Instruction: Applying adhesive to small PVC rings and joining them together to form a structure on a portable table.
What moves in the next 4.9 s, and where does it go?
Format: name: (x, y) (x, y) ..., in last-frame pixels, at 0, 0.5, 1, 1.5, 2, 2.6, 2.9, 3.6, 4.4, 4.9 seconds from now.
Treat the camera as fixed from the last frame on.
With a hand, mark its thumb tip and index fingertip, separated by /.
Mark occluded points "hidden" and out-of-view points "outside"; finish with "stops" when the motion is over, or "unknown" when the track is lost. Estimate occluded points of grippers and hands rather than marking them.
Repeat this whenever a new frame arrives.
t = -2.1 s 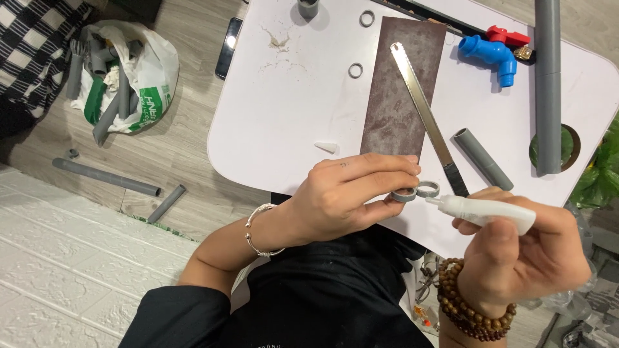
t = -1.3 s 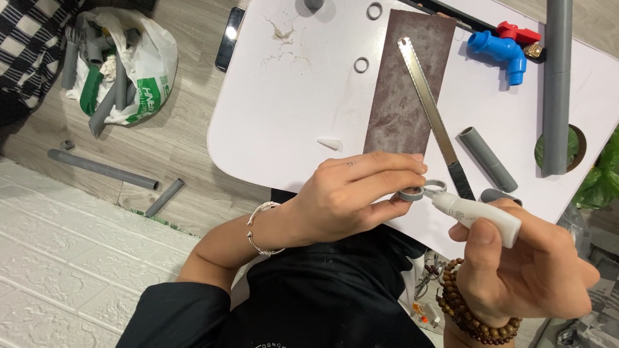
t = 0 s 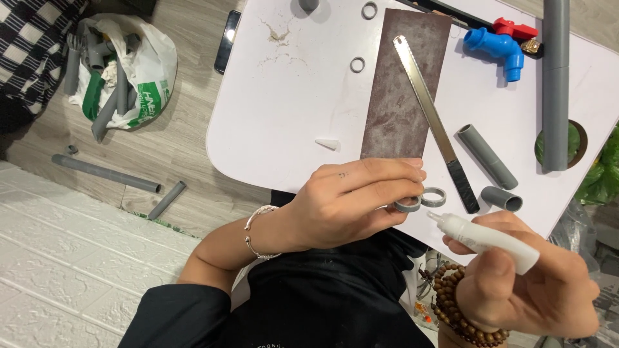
white glue tube: (488, 241) (519, 236) (515, 229) (510, 225) (491, 231) (479, 226) (477, 225) (497, 230) (531, 197) (481, 201)
cluster of joined gray PVC rings: (420, 200) (421, 204) (420, 201) (421, 198) (420, 195) (422, 196) (421, 195) (421, 196) (422, 215) (429, 240)
left hand: (407, 207)/(416, 188) (408, 208)/(417, 196) (407, 209)/(418, 191) (408, 205)/(419, 188) (406, 204)/(418, 186) (407, 208)/(417, 187) (407, 207)/(418, 186) (408, 206)/(417, 187) (407, 223)/(417, 202) (419, 240)/(423, 228)
right hand: (496, 249)/(496, 217) (547, 255)/(550, 228) (538, 250)/(540, 220) (536, 241)/(531, 220) (509, 240)/(526, 220) (493, 231)/(510, 209) (494, 233)/(509, 211) (522, 239)/(527, 216) (525, 200)/(543, 192) (471, 207)/(486, 193)

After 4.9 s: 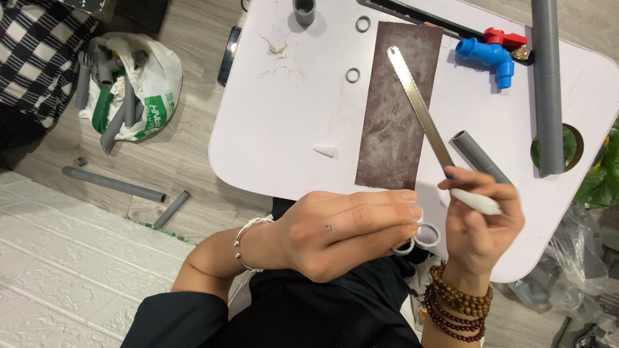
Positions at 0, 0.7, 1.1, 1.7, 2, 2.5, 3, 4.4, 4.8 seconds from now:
white glue tube: (474, 201) (446, 182) (440, 179) (439, 179) (439, 177) (439, 177) (441, 176) (463, 187) (463, 187)
cluster of joined gray PVC rings: (415, 238) (411, 236) (401, 222) (400, 221) (401, 216) (398, 206) (398, 182) (445, 131) (362, 81)
left hand: (407, 239)/(409, 226) (403, 239)/(406, 221) (391, 224)/(399, 210) (387, 227)/(400, 212) (387, 220)/(400, 206) (390, 215)/(398, 201) (394, 197)/(398, 181) (426, 158)/(449, 129) (349, 93)/(357, 80)
right hand: (464, 208)/(479, 193) (436, 186)/(451, 174) (434, 182)/(448, 173) (437, 186)/(453, 170) (438, 188)/(456, 171) (437, 189)/(458, 171) (440, 189)/(463, 170) (488, 211)/(517, 193) (503, 221)/(522, 208)

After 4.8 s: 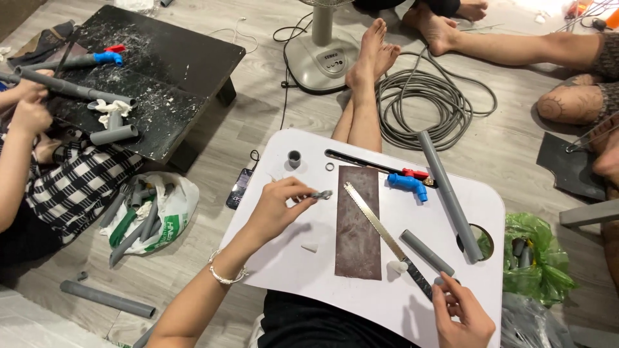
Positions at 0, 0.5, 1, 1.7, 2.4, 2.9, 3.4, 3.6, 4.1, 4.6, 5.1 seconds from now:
cluster of joined gray PVC rings: (320, 195) (315, 201) (318, 203) (318, 210) (323, 208) (355, 215) (373, 244) (375, 248) (372, 255) (345, 245) (346, 259)
left hand: (314, 202)/(318, 195) (308, 208)/(311, 201) (310, 210)/(313, 203) (310, 215)/(314, 209) (314, 215)/(317, 208) (342, 230)/(347, 216) (355, 260)/(360, 241) (359, 265)/(363, 247) (356, 266)/(362, 251) (336, 256)/(342, 242) (336, 266)/(343, 259)
right hand: (435, 292)/(443, 278) (432, 286)/(439, 272) (441, 288)/(450, 275) (437, 292)/(444, 279) (434, 290)/(441, 276) (427, 284)/(436, 268) (376, 277)/(381, 254) (374, 269)/(378, 244) (375, 267)/(377, 253) (422, 279)/(430, 260) (387, 281)/(398, 257)

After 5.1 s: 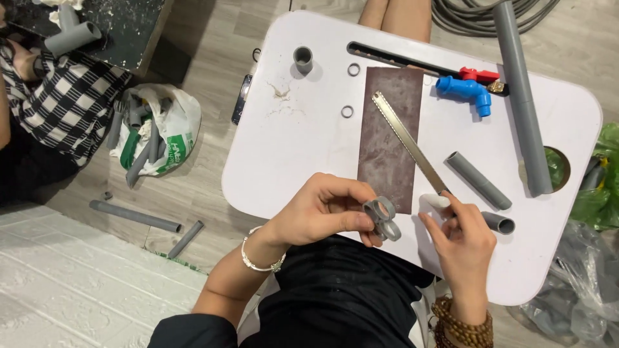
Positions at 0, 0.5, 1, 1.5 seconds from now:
white glue tube: (434, 202) (476, 234) (495, 256) (511, 262)
cluster of joined gray PVC rings: (382, 218) (380, 232) (397, 230) (404, 237)
left hand: (367, 226)/(378, 218) (366, 233)/(379, 226) (379, 236)/(392, 223) (382, 242)/(397, 226)
right hand: (424, 218)/(443, 193) (462, 236)/(480, 222) (503, 269)/(498, 252) (527, 273)/(518, 263)

